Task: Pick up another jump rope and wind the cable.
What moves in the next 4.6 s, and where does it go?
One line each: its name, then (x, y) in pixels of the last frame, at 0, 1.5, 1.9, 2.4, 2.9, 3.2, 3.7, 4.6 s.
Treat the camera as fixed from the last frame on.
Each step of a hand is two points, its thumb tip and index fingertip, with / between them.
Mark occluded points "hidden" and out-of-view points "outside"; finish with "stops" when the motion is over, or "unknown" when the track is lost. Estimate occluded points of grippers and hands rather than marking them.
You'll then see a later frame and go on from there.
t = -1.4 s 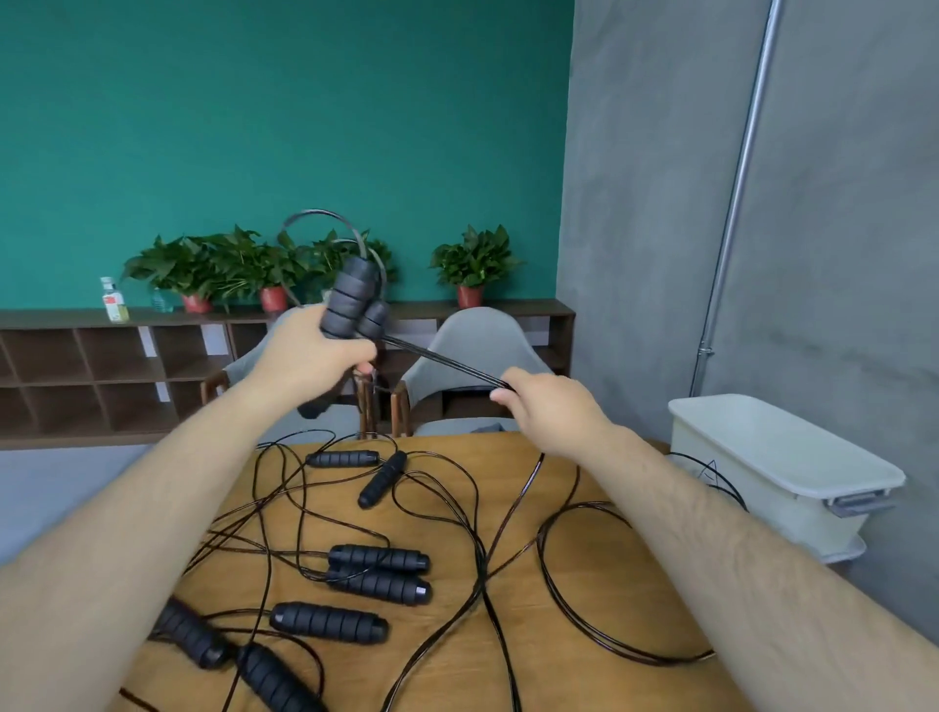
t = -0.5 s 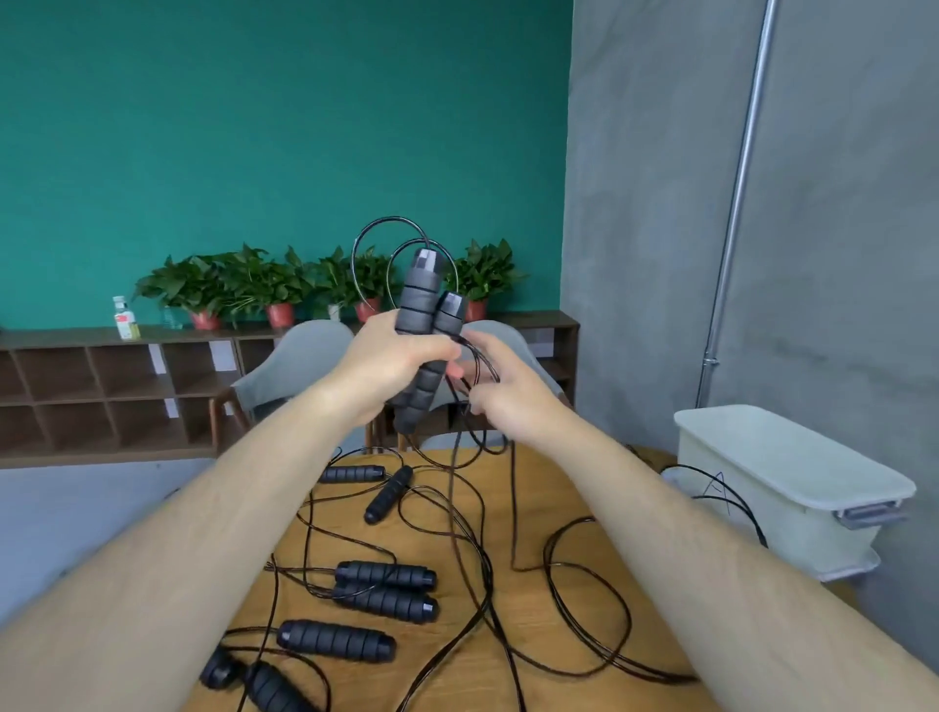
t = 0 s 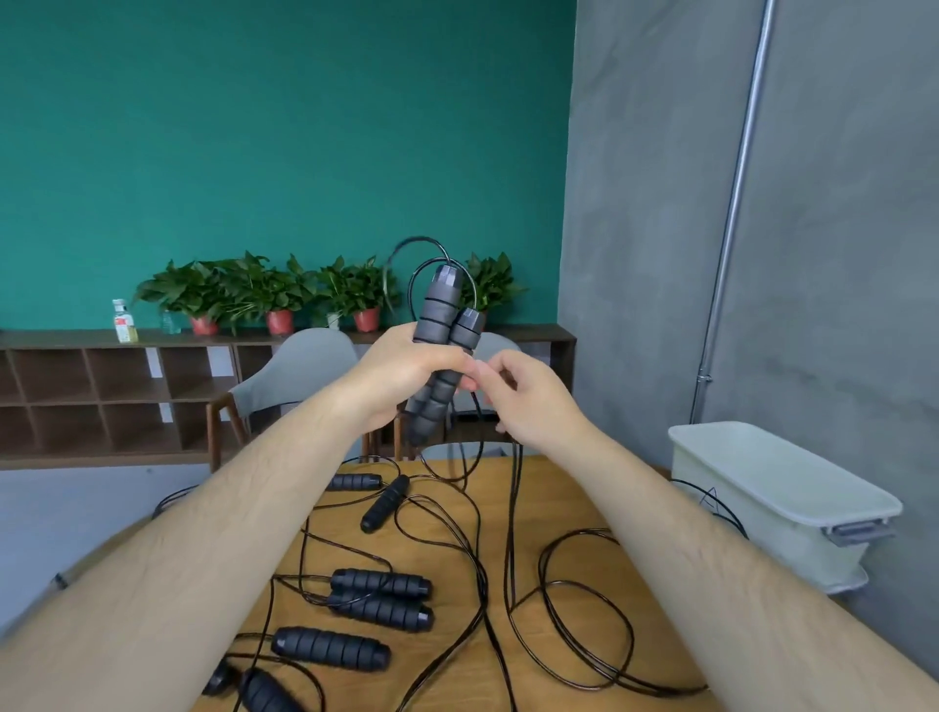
black jump rope with foam handles: (445, 345) (420, 426) (440, 418) (434, 414) (399, 337) (403, 382) (428, 432) (401, 369)
left hand: (472, 366)/(469, 358) (431, 457)/(450, 457) (434, 449)/(427, 386) (442, 451)/(420, 383) (406, 364)/(379, 320) (407, 408)/(378, 357) (425, 462)/(422, 392) (372, 402)/(359, 332)
right hand: (473, 360)/(478, 389) (468, 391)/(497, 354) (461, 381)/(466, 392) (447, 376)/(457, 393) (464, 374)/(442, 384) (438, 433)/(433, 436) (446, 399)/(449, 399) (443, 462)/(433, 440)

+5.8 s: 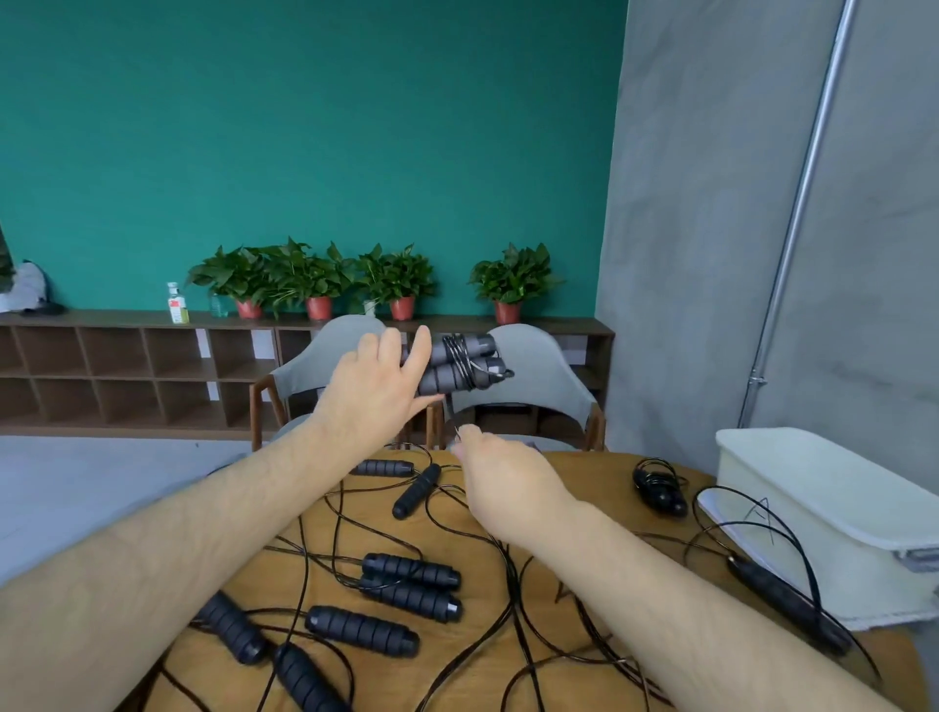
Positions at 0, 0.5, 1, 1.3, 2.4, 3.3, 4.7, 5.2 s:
black jump rope with foam handles: (448, 364) (474, 454) (494, 369) (460, 389) (455, 348) (480, 439) (401, 279) (401, 402)
left hand: (427, 397)/(406, 333) (426, 467)/(464, 395) (472, 407)/(459, 344) (413, 426)/(427, 370) (431, 384)/(418, 336) (456, 468)/(461, 405) (383, 314)/(359, 267) (337, 423)/(367, 389)
right hand: (468, 461)/(462, 449) (469, 413)/(494, 392) (486, 421)/(485, 428) (478, 447)/(483, 455) (464, 435)/(471, 460) (516, 405)/(510, 396) (453, 500)/(476, 491) (480, 374)/(498, 379)

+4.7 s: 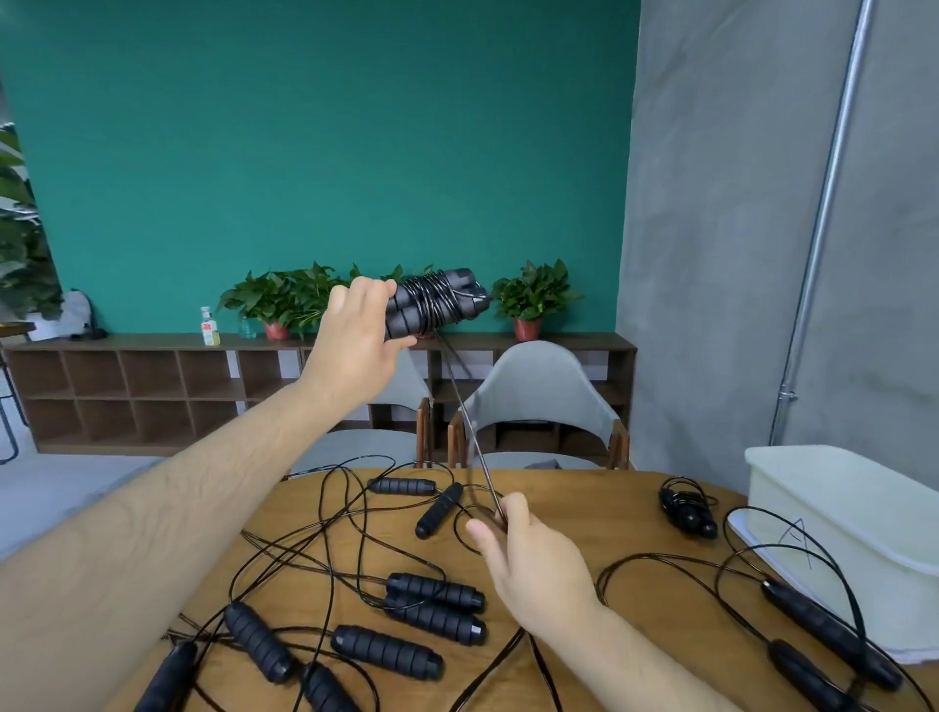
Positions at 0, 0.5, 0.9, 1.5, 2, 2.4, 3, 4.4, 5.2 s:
black jump rope with foam handles: (423, 304) (423, 423) (481, 490) (436, 409) (447, 471) (486, 520) (491, 468) (465, 437) (466, 412)
left hand: (405, 337)/(382, 293) (362, 443)/(390, 409) (446, 497)/(462, 449) (418, 440)/(397, 403) (431, 490)/(429, 438) (450, 537)/(467, 481) (439, 505)/(464, 441) (462, 472)/(442, 410) (442, 467)/(434, 436)
right hand: (476, 519)/(498, 511) (500, 395)/(518, 399) (537, 354)/(537, 351) (488, 494)/(485, 482) (476, 445)/(481, 451) (488, 469)/(492, 455) (533, 416)/(527, 411) (532, 395)/(508, 389) (447, 437)/(433, 436)

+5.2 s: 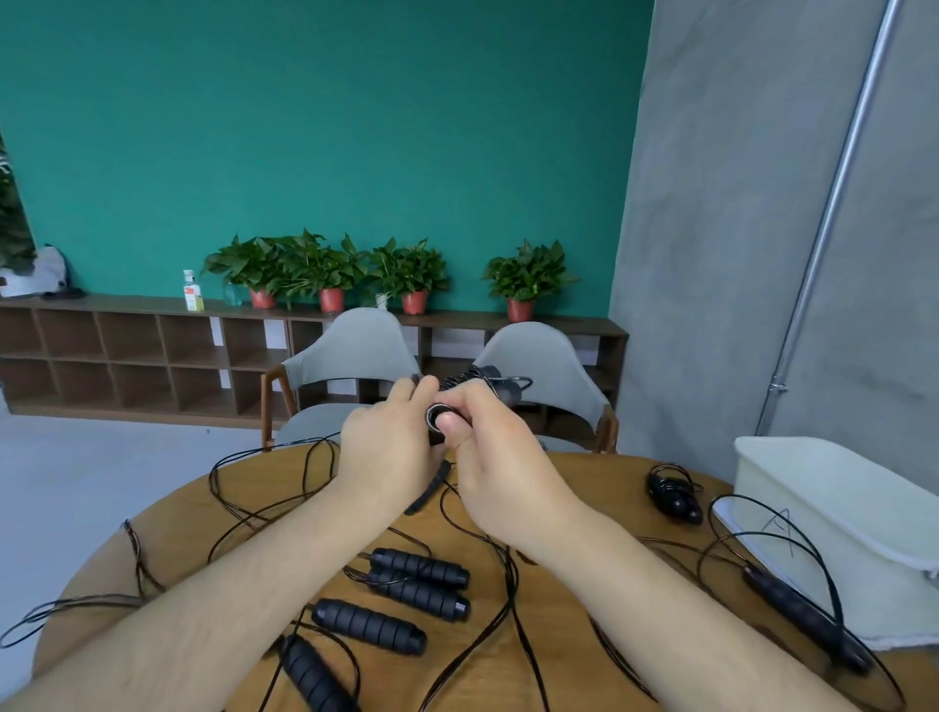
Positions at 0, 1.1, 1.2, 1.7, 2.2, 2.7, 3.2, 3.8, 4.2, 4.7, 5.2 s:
black jump rope with foam handles: (464, 388) (408, 407) (391, 403) (444, 463) (448, 418) (423, 373) (433, 385) (422, 384) (425, 389) stops
left hand: (435, 444)/(428, 411) (387, 420)/(384, 385) (367, 418)/(366, 384) (407, 477)/(428, 423) (433, 455)/(425, 386) (440, 409)/(417, 403) (455, 412)/(458, 422) (438, 412)/(446, 414) (408, 407)/(440, 428) (424, 401)/(443, 411) (402, 398)/(446, 429)
right hand: (444, 412)/(429, 410) (524, 369)/(558, 422) (512, 386)/(564, 431) (489, 353)/(463, 303) (505, 385)/(488, 406) (478, 417)/(484, 399) (455, 390)/(449, 376) (488, 344)/(442, 363) (469, 361)/(454, 361) (467, 381)/(458, 361) (491, 352)/(487, 349)

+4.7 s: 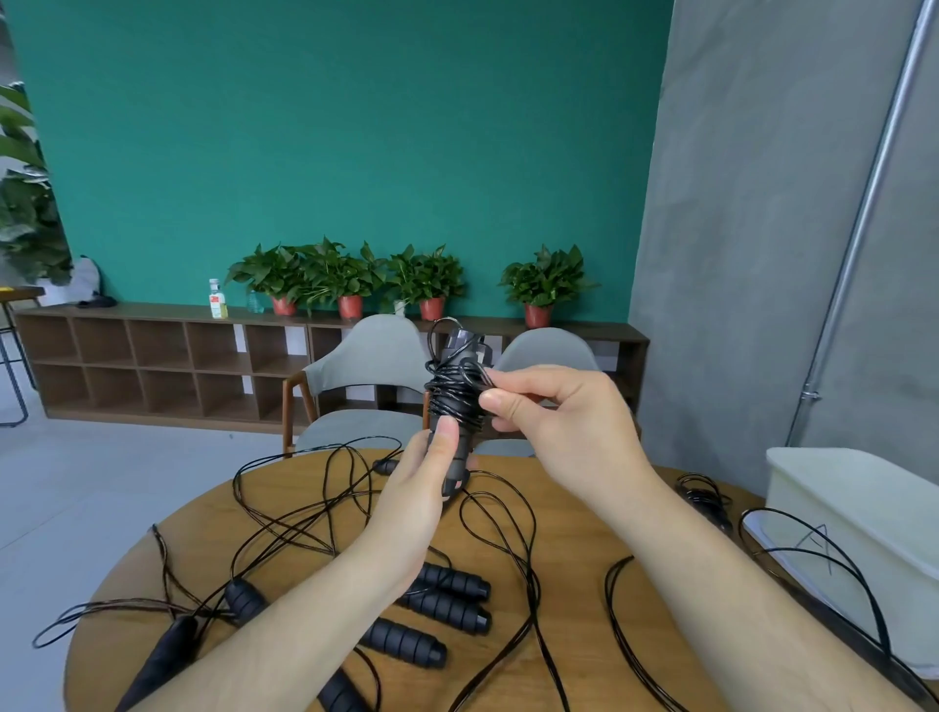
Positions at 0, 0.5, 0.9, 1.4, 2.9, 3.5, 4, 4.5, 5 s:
black jump rope with foam handles: (458, 399) (451, 398) (455, 406) (454, 418) (461, 441) (455, 438) (479, 451) (482, 417) (455, 408)
left hand: (447, 411)/(465, 420) (425, 407)/(468, 439) (421, 395)/(456, 426) (426, 394)/(455, 452) (434, 422)/(479, 487) (423, 428)/(460, 456) (464, 442)/(448, 493) (459, 399)/(463, 451) (426, 396)/(454, 416)
right hand: (490, 390)/(482, 370) (515, 361)/(510, 357) (521, 369)/(508, 356) (516, 390)/(497, 383) (552, 456)/(506, 406) (608, 367)/(605, 371) (501, 431)/(526, 448) (582, 408)/(562, 393) (614, 434)/(629, 432)

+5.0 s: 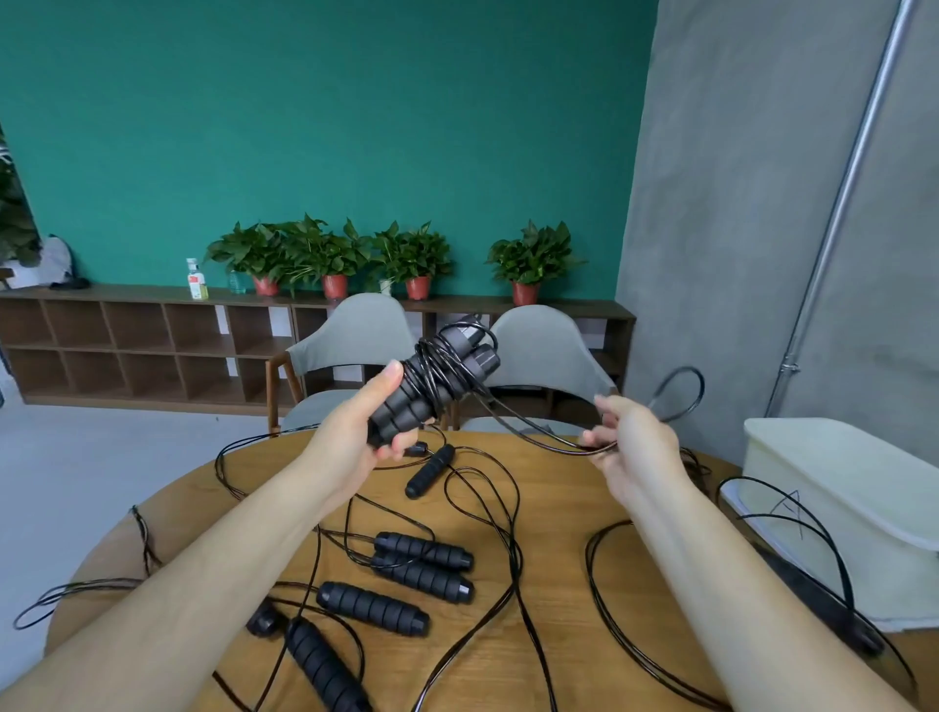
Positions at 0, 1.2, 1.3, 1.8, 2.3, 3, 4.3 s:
black jump rope with foam handles: (433, 382) (518, 493) (522, 468) (459, 343) (468, 348) (482, 349) (473, 376)
left hand: (401, 368)/(431, 390) (480, 513)/(509, 462) (494, 491)/(520, 444) (433, 335)/(500, 357) (452, 342)/(505, 350) (456, 356)/(517, 356) (458, 384)/(501, 383)
right hand: (593, 406)/(608, 404) (520, 363)/(514, 379) (527, 360)/(522, 374) (528, 376)/(515, 370) (503, 402)/(497, 359) (488, 382)/(482, 366) (493, 399)/(496, 408)

